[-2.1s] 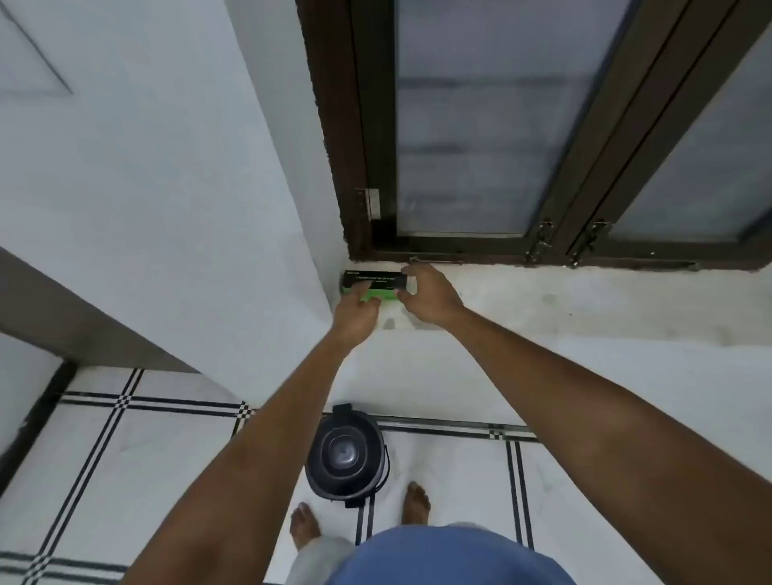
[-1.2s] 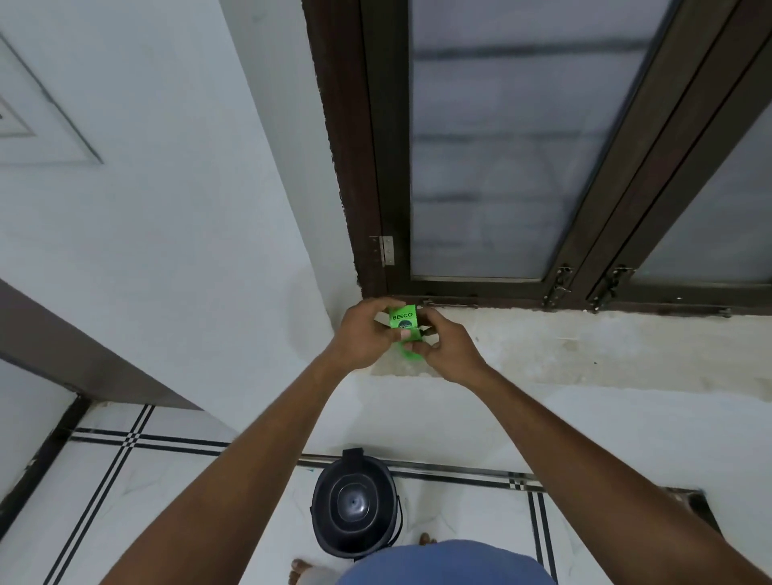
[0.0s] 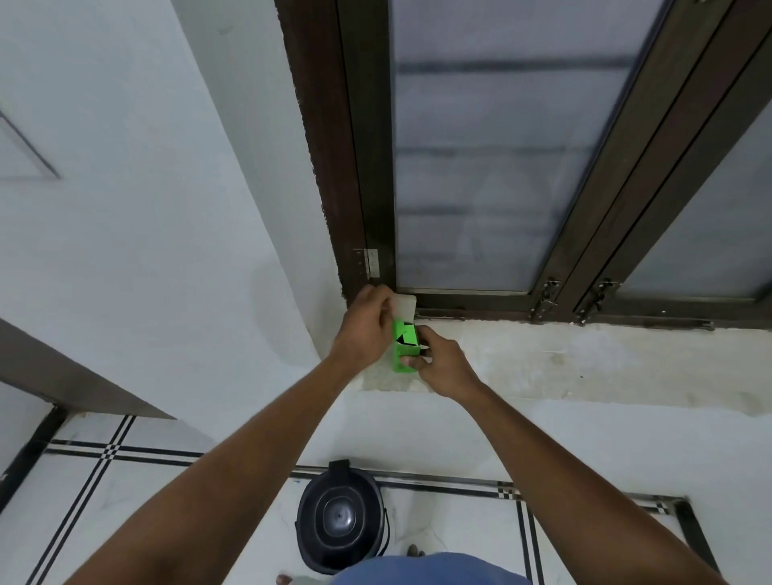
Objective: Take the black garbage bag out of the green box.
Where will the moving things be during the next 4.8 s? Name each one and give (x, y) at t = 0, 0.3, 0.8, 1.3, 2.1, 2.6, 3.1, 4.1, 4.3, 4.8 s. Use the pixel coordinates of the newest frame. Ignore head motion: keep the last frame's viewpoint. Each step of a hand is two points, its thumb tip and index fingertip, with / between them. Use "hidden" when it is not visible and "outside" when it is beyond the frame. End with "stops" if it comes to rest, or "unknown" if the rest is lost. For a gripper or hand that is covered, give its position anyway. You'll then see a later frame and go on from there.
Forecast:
green and black cardboard box: (407, 341) (408, 338) (406, 340) (409, 336) (420, 341) (412, 325) (390, 334) (411, 348) stops
roll of black garbage bags: hidden hidden (407, 328) (410, 331) (416, 326) (384, 304) (391, 308) (407, 322) (410, 327) (414, 294)
left hand: (385, 313)/(390, 310) (406, 315)/(406, 313) (391, 319)/(402, 312) (396, 331)/(399, 327) (413, 326)/(404, 321) (368, 296)/(368, 287) (361, 268)/(367, 285) (394, 309)/(403, 300) (396, 310)/(402, 296) (402, 291)/(405, 310)
right hand: (402, 359)/(404, 333) (396, 345)/(407, 320) (421, 325)/(425, 311) (397, 345)/(418, 315) (400, 350)/(415, 330) (404, 353)/(415, 336) (402, 347)/(410, 327) (410, 321)/(416, 315) (411, 324)/(413, 317) (405, 312)/(413, 301)

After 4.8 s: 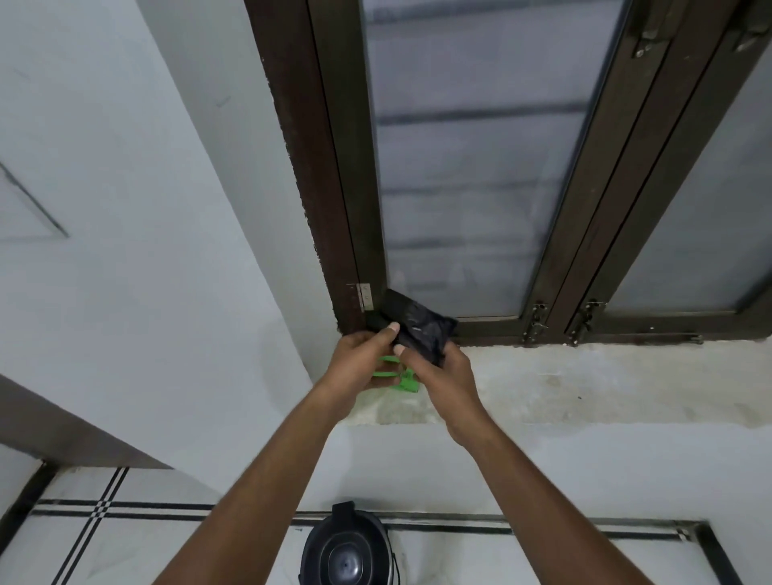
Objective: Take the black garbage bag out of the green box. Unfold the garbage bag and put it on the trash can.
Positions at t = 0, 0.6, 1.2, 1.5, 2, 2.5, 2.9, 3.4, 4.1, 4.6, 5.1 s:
roll of black garbage bags: (408, 326) (376, 346) (374, 342) (362, 348) (372, 333) (378, 340) (376, 348) (376, 344) (378, 337) (369, 335) (373, 343)
single black garbage bag: hidden (413, 346) (413, 338) (424, 337) (386, 381) (418, 337) (448, 351) (447, 349) (456, 367) (451, 349) (452, 371)
left hand: (396, 324)/(400, 342) (394, 320)/(392, 320) (401, 319)/(396, 315) (375, 317)/(378, 316) (376, 303)/(365, 302) (389, 314)/(402, 310) (385, 323)/(394, 322) (392, 326)/(398, 321) (384, 318)/(395, 319) (363, 314)/(383, 316) (366, 320)/(388, 324)
right hand: (400, 344)/(407, 332) (437, 333)/(432, 344) (431, 332)/(430, 342) (477, 318)/(478, 330) (424, 346)/(388, 399) (443, 333)/(425, 340) (441, 333)/(424, 349) (441, 331)/(428, 342) (436, 348)/(433, 355) (455, 349)/(453, 356) (458, 344)/(429, 371)

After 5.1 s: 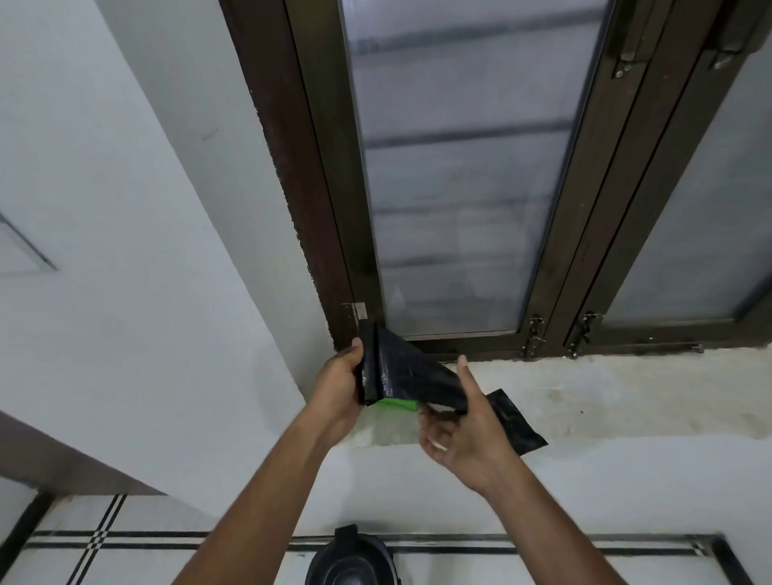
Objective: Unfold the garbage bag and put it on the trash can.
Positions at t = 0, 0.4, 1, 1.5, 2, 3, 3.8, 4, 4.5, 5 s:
roll of black garbage bags: (368, 362) (371, 364) (371, 368) (375, 365) (367, 369) (345, 380) (351, 374) stops
single black garbage bag: (449, 388) (447, 380) (447, 383) (468, 380) (464, 386) (429, 406) (442, 400) (441, 400) (439, 403) (452, 409)
left hand: (360, 339)/(382, 343) (365, 345)/(383, 345) (368, 344)/(389, 351) (373, 340)/(383, 344) (363, 339)/(379, 347) (379, 361)/(366, 351) (378, 332)/(376, 336) (381, 333)/(381, 338) (384, 336)/(383, 343) (375, 333)/(376, 341)
right hand: (453, 361)/(425, 389) (446, 373)/(445, 384) (440, 367)/(430, 380) (441, 368)/(437, 378) (450, 375)/(458, 391) (392, 360)/(390, 358) (412, 342)/(415, 351) (410, 342)/(413, 351) (397, 343)/(394, 351) (398, 350)/(399, 357)

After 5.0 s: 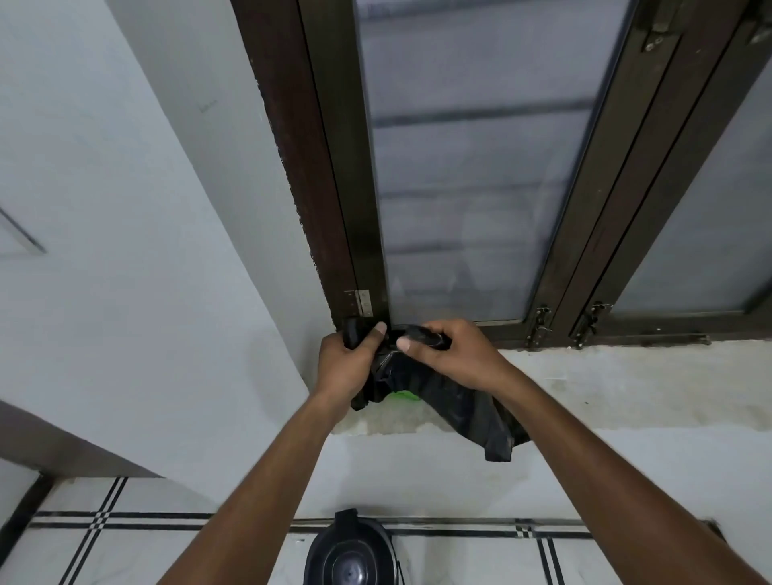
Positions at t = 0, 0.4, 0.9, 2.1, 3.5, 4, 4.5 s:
roll of black garbage bags: (356, 362) (369, 374) (369, 376) (365, 402) (364, 407) (366, 409) (371, 411)
single black garbage bag: (458, 400) (469, 406) (466, 411) (465, 418) (466, 381) (476, 372) (497, 385)
left hand: (380, 322)/(381, 330) (395, 342)/(396, 344) (387, 343)/(391, 346) (387, 367)/(390, 375) (387, 373)/(387, 377) (389, 376)/(390, 381) (394, 378)/(393, 382)
right hand: (404, 339)/(405, 346) (414, 338)/(415, 351) (418, 331)/(427, 352) (452, 399)/(460, 365) (483, 331)/(491, 327) (524, 367)/(533, 361) (507, 393)/(521, 373)

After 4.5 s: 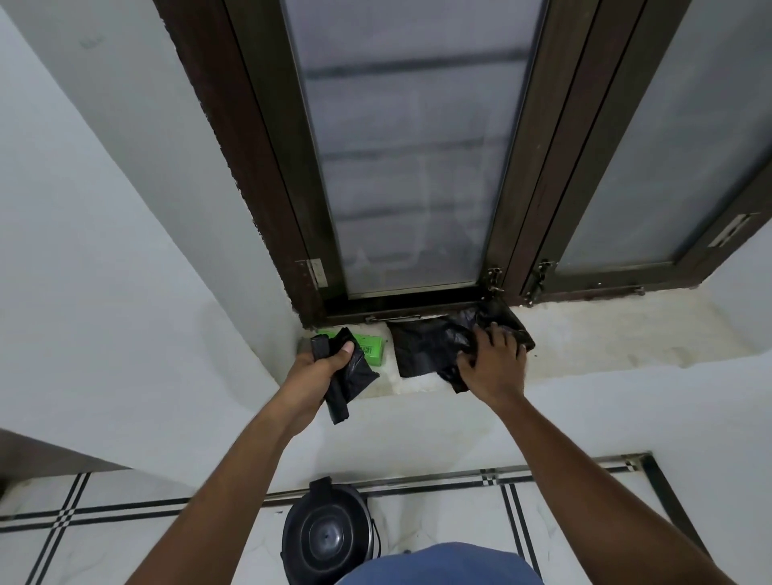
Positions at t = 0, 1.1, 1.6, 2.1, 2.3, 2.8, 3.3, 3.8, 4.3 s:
green and black cardboard box: (364, 349) (364, 349) (364, 349) (364, 349) (364, 349) (349, 345) (354, 338) (348, 358) (343, 355)
roll of black garbage bags: (329, 379) (350, 351) (358, 337) (364, 350) (375, 358) (422, 366) (408, 322) (379, 340) (352, 342)
left hand: (351, 345)/(351, 349) (350, 302)/(359, 322) (351, 329)/(346, 323) (355, 339)/(358, 343) (360, 351)/(362, 354) (344, 319)/(300, 355) (369, 357)/(347, 326) (371, 371)/(350, 334) (365, 368)/(333, 355)
right hand: (463, 352)/(477, 333) (368, 376)/(353, 354) (364, 363)/(370, 357) (374, 371)/(383, 354) (392, 370)/(391, 362) (430, 373)/(432, 365) (423, 338)/(429, 327) (390, 339)/(388, 316) (390, 346)/(384, 337)

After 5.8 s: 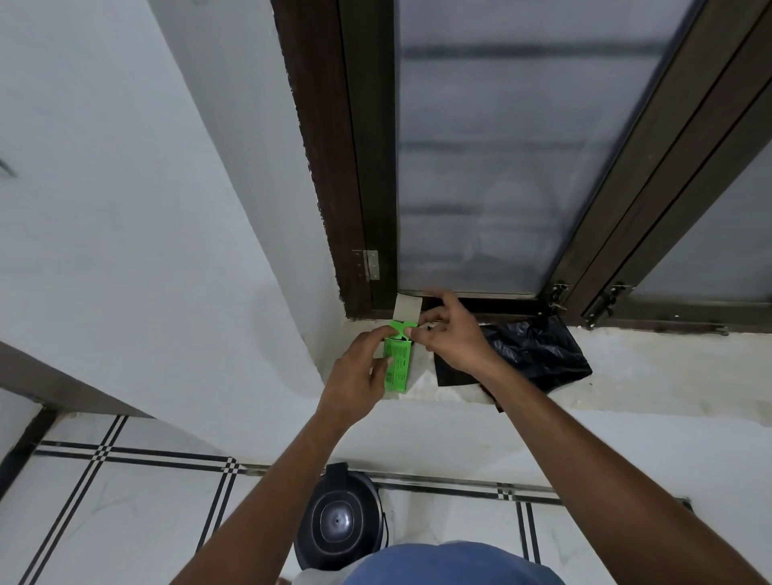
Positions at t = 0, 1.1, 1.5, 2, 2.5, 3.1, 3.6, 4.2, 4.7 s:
green and black cardboard box: (397, 358) (401, 348) (402, 347) (400, 345) (402, 345) (398, 345) (368, 348) stops
single black garbage bag: (525, 356) (525, 356) (525, 356) (525, 356) (525, 356) (525, 356) (525, 356) (557, 365) (513, 480)
left hand: (389, 360)/(392, 331) (418, 357)/(393, 331) (415, 353)/(397, 330) (414, 354)/(396, 329) (415, 356)/(399, 331) (392, 341)/(376, 319) (389, 378)/(386, 393) (443, 405)/(454, 366) (412, 409)/(414, 408)
right hand: (406, 331)/(422, 296) (407, 335)/(409, 321) (405, 333)/(407, 316) (409, 334)/(412, 317) (410, 334)/(412, 315) (420, 335)/(417, 321) (393, 364)/(403, 333) (508, 408)/(505, 403) (432, 466)/(447, 424)

